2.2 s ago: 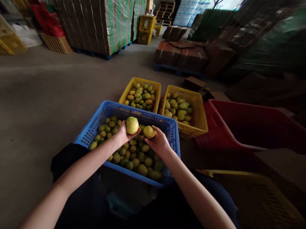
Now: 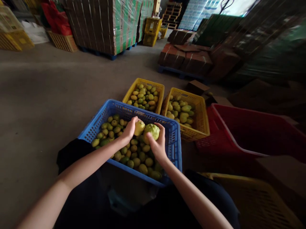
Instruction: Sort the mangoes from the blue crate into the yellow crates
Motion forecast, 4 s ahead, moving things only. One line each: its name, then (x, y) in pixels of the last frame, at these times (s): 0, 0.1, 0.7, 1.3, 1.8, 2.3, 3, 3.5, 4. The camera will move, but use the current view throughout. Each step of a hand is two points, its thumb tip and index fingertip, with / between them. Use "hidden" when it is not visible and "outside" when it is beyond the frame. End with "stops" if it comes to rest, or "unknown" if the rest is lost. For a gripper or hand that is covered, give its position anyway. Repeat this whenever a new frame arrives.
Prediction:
large bumpy green mango: (152, 133) (151, 135) (156, 129) (164, 131) (158, 126) (152, 126) (151, 134) (153, 134) (155, 135)
small smooth yellow mango: (139, 127) (140, 130) (145, 126) (147, 126) (143, 124) (139, 123) (139, 133) (136, 128) (136, 128)
left hand: (137, 118)/(142, 122) (140, 120)/(142, 124) (148, 127)/(145, 122) (149, 134)/(148, 121) (140, 118)/(139, 121) (139, 116)/(142, 117) (138, 121)/(140, 127) (136, 120)/(139, 123) (134, 122)/(138, 122)
right hand: (147, 133)/(154, 126) (153, 128)/(152, 128) (150, 130)/(156, 124) (152, 137)/(168, 122) (164, 124)/(158, 123) (159, 125)/(155, 124) (151, 127)/(148, 127) (159, 126)/(155, 128) (159, 127)/(154, 129)

